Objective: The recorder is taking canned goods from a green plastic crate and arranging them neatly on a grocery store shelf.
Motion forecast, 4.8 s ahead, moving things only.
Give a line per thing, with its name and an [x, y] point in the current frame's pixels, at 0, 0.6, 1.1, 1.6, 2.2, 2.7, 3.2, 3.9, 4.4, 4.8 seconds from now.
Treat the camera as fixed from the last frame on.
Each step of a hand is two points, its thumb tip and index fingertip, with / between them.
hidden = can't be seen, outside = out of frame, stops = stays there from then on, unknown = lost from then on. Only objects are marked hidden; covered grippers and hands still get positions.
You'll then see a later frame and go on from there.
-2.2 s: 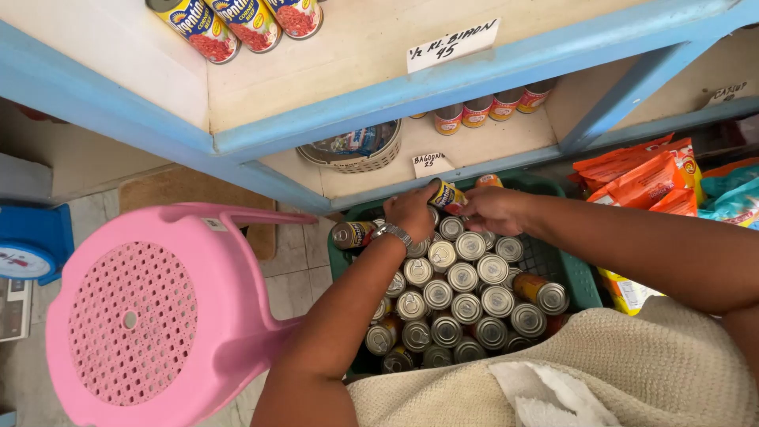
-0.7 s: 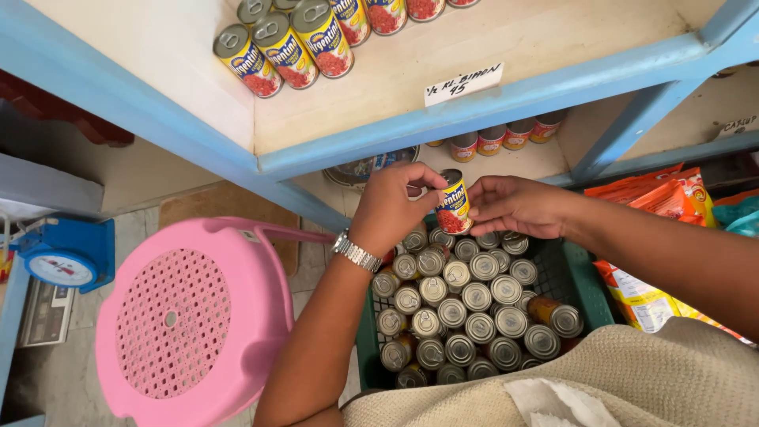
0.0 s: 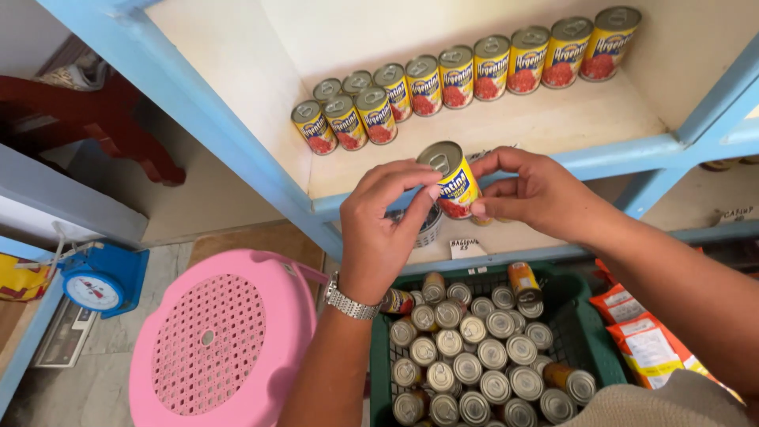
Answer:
yellow Argentina corned beef can: [451, 180] [435, 125] [434, 115] [427, 121] [410, 113] [405, 113] [404, 111] [412, 119] stops
yellow Argentina corned beef can: [449, 313] [449, 313] [449, 313] [449, 313] [449, 313] [449, 313] [449, 313] [449, 313] [449, 313] [441, 300]
left hand: [434, 190]/[431, 175] [420, 146]/[423, 138] [419, 121]/[421, 110] [413, 120]/[417, 114] [400, 110]/[404, 103] [396, 106]/[399, 103] [397, 107]/[402, 102] [431, 196]/[439, 176] [442, 310]/[434, 305] [451, 319]/[435, 307]
right hand: [478, 206]/[468, 180] [457, 150]/[454, 117] [458, 137]/[449, 114] [443, 136]/[439, 124] [440, 136]/[431, 112] [440, 144]/[422, 126] [440, 146]/[420, 125] [484, 100]/[473, 99] [463, 283]/[448, 280] [455, 300]/[449, 296]

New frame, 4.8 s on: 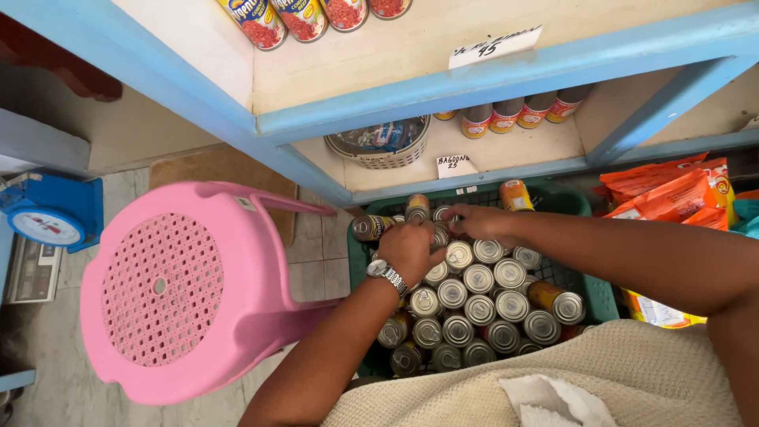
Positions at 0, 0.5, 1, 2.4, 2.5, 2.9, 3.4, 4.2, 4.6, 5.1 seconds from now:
yellow Argentina corned beef can: [435, 235] [438, 231] [439, 222] [553, 162] [567, 151] outside outside outside outside outside
left hand: [445, 252]/[427, 240] [430, 245]/[424, 228] [422, 234]/[417, 225] [501, 155]/[501, 136] [509, 148]/[508, 132] [565, 54]/[584, 23] outside outside outside outside
right hand: [448, 227]/[442, 222] [451, 217]/[449, 227] [460, 217]/[457, 218] [540, 147]/[534, 130] [539, 156]/[539, 129] [610, 50]/[620, 24] outside [486, 16]/outside [491, 14]/outside outside

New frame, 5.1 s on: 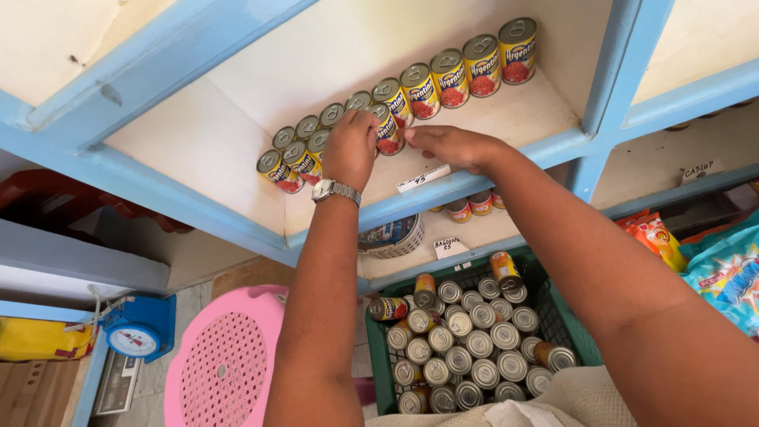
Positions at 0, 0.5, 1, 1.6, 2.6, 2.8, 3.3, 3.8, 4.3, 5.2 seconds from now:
yellow Argentina corned beef can: [385, 129] [387, 131] [382, 195] stops
yellow Argentina corned beef can: [388, 308] [388, 308] [388, 308] [395, 320] [401, 314] [409, 311] [400, 290] [385, 282] [383, 239] [446, 138]
left hand: [374, 129]/[374, 122] [378, 125]/[377, 121] [369, 131]/[365, 117] [386, 296]/[385, 284] [399, 325]/[388, 300] [405, 321]/[388, 295] [385, 296]/[377, 287] [362, 290]/[356, 276] [361, 256]/[352, 240] [434, 153]/[446, 143]
right hand: [408, 136]/[405, 134] [411, 122]/[405, 136] [437, 113]/[418, 126] [411, 308]/[404, 298] [433, 318]/[427, 312] [431, 311]/[426, 306] [421, 293]/[421, 295] [411, 282]/[415, 274] [419, 251]/[408, 226] [470, 151]/[467, 129]

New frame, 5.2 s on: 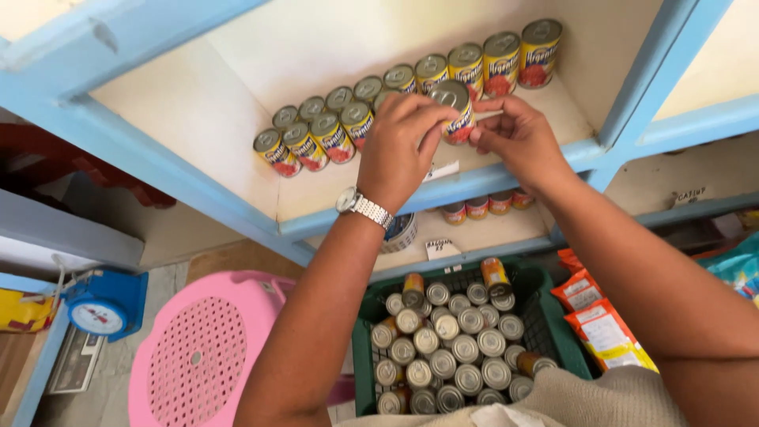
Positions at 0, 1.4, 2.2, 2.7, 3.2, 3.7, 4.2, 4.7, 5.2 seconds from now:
yellow Argentina corned beef can: [454, 111] [429, 107] [426, 109] [425, 123] stops
yellow Argentina corned beef can: [413, 289] [413, 289] [413, 289] [413, 289] [409, 286] [406, 284] [404, 282] [418, 275] [421, 264]
left hand: [441, 125]/[454, 114] [420, 108]/[417, 100] [417, 111]/[411, 105] [422, 117]/[413, 102] [423, 253]/[434, 245] [410, 288]/[418, 277] [415, 286]/[402, 275] [399, 258]/[399, 270] [406, 263]/[403, 257]
right hand: [475, 130]/[474, 107] [448, 144]/[443, 113] [453, 141]/[441, 109] [469, 122]/[459, 96] [495, 136]/[499, 149] [408, 266]/[397, 263] [445, 296]/[430, 286] [439, 271]/[434, 264] [441, 270]/[437, 261]

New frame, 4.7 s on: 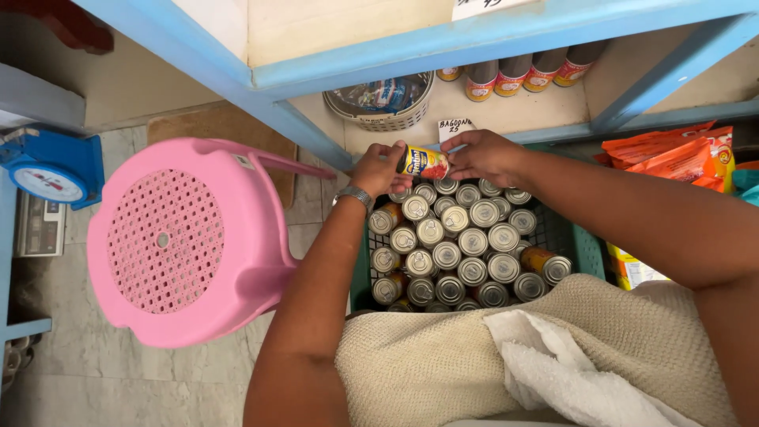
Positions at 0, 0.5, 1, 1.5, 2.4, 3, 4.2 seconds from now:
yellow Argentina corned beef can: [423, 163] [430, 149] [426, 143] [403, 119] outside outside outside
left hand: [403, 140]/[400, 156] [415, 146]/[410, 138] [408, 140]/[404, 131] [380, 129]/[375, 115] outside outside outside
right hand: [450, 160]/[443, 151] [452, 157]/[447, 147] [447, 155]/[446, 140] [439, 142]/[431, 122] outside outside outside

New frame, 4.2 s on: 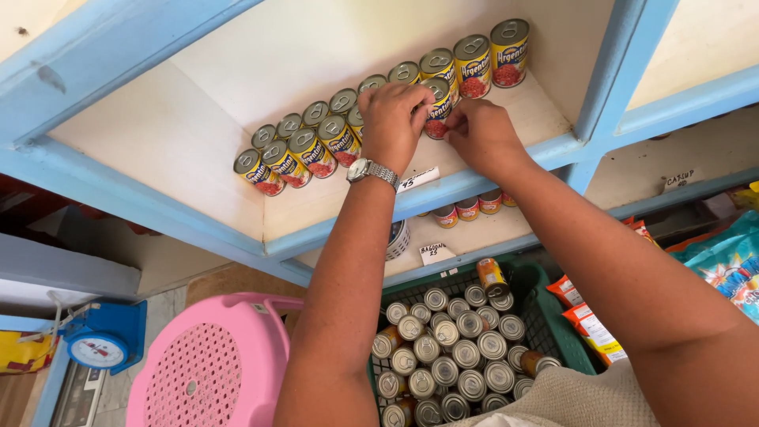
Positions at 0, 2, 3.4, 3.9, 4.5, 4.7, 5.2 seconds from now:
yellow Argentina corned beef can: [492, 276] [492, 276] [484, 272] [477, 271] [465, 275] [463, 273] [443, 252]
left hand: [429, 109]/[429, 103] [426, 293]/[439, 286] [500, 326]/[487, 289] [493, 313]/[470, 276] [461, 295]/[449, 275] [448, 289]/[445, 264] [440, 265]/[440, 246]
right hand: [448, 135]/[455, 124] [454, 164]/[452, 163] [496, 262]/[475, 249] [494, 267]/[471, 264] [491, 283]/[465, 263] [485, 275]/[465, 264] [458, 261]/[448, 244]

